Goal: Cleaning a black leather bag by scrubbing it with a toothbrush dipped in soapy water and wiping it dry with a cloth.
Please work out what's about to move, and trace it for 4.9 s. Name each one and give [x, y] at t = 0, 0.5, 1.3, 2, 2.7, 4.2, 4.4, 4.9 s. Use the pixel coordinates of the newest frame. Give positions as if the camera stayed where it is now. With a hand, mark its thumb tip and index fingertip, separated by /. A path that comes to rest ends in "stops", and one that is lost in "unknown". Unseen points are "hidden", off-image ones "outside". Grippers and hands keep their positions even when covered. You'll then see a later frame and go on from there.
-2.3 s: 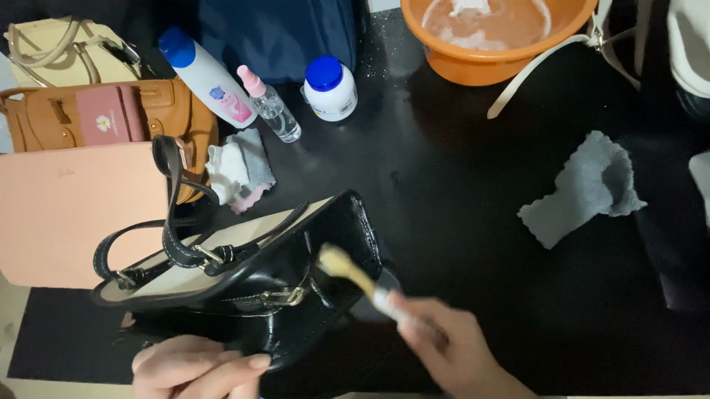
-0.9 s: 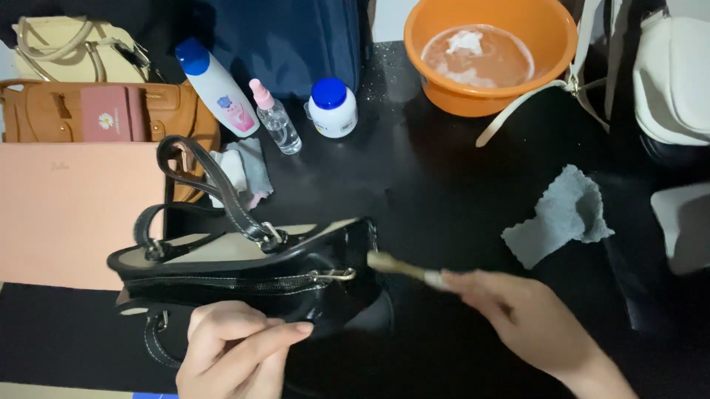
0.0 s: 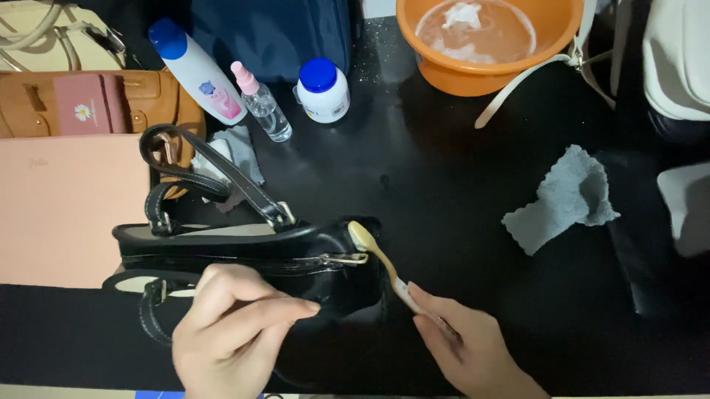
toothbrush: [397, 284] [423, 268] [415, 301] [434, 253] [405, 301] [389, 285] [391, 285] [414, 317]
left hand: [306, 299]/[316, 304] [318, 303]/[333, 310] [315, 310]/[298, 322] [313, 306]/[296, 326] [321, 296]/[304, 319] [321, 289]/[315, 324] [328, 293]/[321, 323] [329, 290]/[324, 325]
right hand: [420, 326]/[408, 288] [455, 281]/[436, 262] [454, 315]/[432, 293] [468, 272]/[450, 248] [420, 336]/[407, 315] [388, 316]/[377, 305] [399, 319]/[386, 305] [443, 361]/[422, 335]

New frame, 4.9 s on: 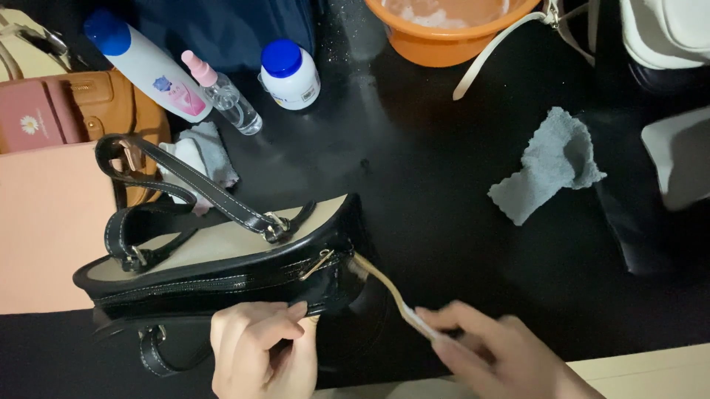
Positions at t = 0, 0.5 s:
toothbrush: [404, 307] [412, 283]
right hand: [437, 349]/[414, 325] [429, 323]/[412, 297]

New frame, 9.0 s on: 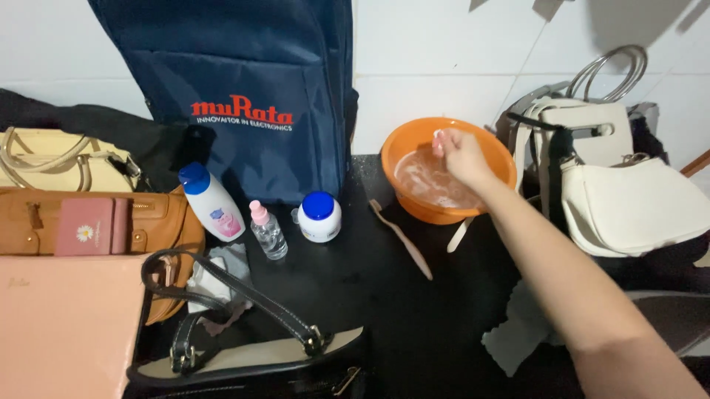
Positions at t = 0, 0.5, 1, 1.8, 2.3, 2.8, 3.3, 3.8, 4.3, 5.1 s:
black and cream leather handbag: [250, 375] [250, 375] [245, 384] [256, 374] [258, 398] stops
white wiping cloth: [439, 139] [436, 140] [451, 158] [572, 300] outside outside outside outside outside outside
right hand: [439, 131]/[433, 150] [441, 131]/[435, 152] [440, 155]/[444, 164] unknown

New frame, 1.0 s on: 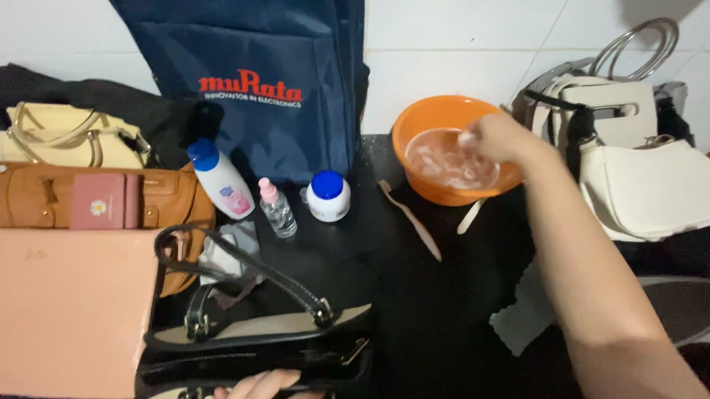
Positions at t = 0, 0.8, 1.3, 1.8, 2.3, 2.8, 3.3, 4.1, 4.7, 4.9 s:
black and cream leather handbag: [255, 357] [267, 348] [269, 369] stops
white wiping cloth: [466, 139] [586, 284] outside outside outside outside outside outside outside outside
left hand: [313, 392]/outside outside/[284, 369] outside outside outside outside outside outside outside [442, 390]/outside

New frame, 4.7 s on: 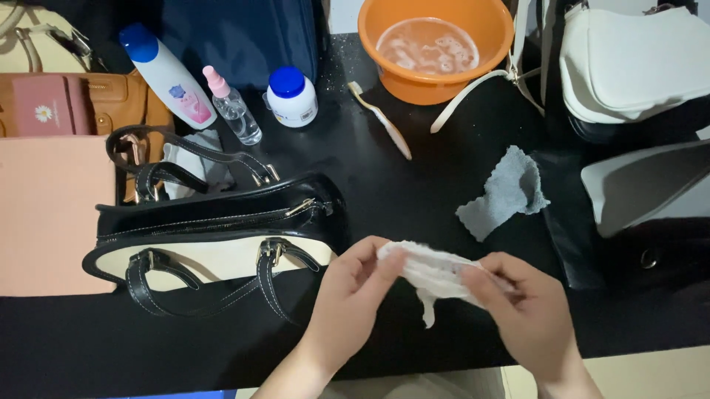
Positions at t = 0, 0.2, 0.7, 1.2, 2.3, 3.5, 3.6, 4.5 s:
black and cream leather handbag: [211, 235] [211, 235] [211, 235] [231, 225] [233, 225] [235, 235] [233, 235] [215, 235]
white wiping cloth: [437, 275] [434, 286] [477, 289] [360, 205] [367, 217] [359, 219] [357, 225] [313, 210]
left hand: [399, 251]/[410, 266] [386, 248]/[412, 262] [397, 292]/[395, 276] [296, 244]/[279, 229] [295, 233]/[283, 230] [292, 266]/[283, 259] [292, 261]/[283, 262] [312, 279]/[299, 248]
right hand: [467, 276]/[457, 279] [486, 267]/[483, 288] [526, 238]/[523, 263] [355, 230]/[343, 245] [379, 250]/[367, 233] [369, 253]/[346, 227] [387, 263]/[353, 236] [298, 247]/[297, 279]

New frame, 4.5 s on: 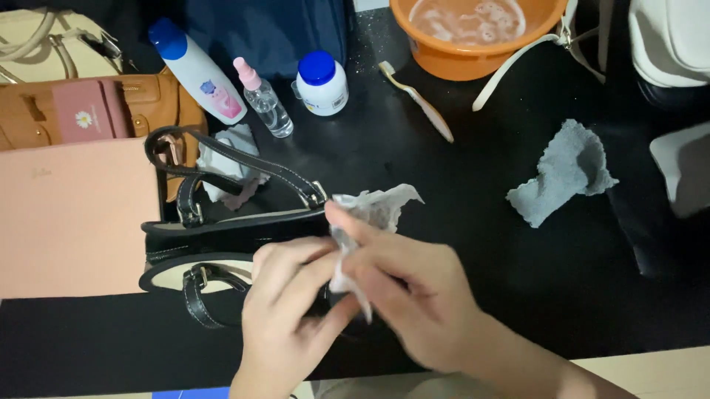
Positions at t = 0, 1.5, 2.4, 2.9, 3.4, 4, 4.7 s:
black and cream leather handbag: [257, 246] [275, 258] [290, 254] [287, 259] [272, 264] [351, 264] [372, 261]
white wiping cloth: [366, 222] [364, 274] [386, 211] [292, 271] [211, 274] [432, 248] [236, 299]
left hand: [362, 290]/[347, 258] [392, 308]/[392, 297] [332, 253]/[367, 263] [296, 309]/[292, 281] [221, 310]/[202, 291] [416, 294]/[453, 256] [287, 329]/[255, 315]
right hand: [356, 266]/[352, 297] [418, 245]/[406, 247] [385, 269]/[398, 267] [389, 274]/[395, 276] [386, 280]/[391, 277] [470, 276]/[484, 266] [474, 270]/[489, 276]

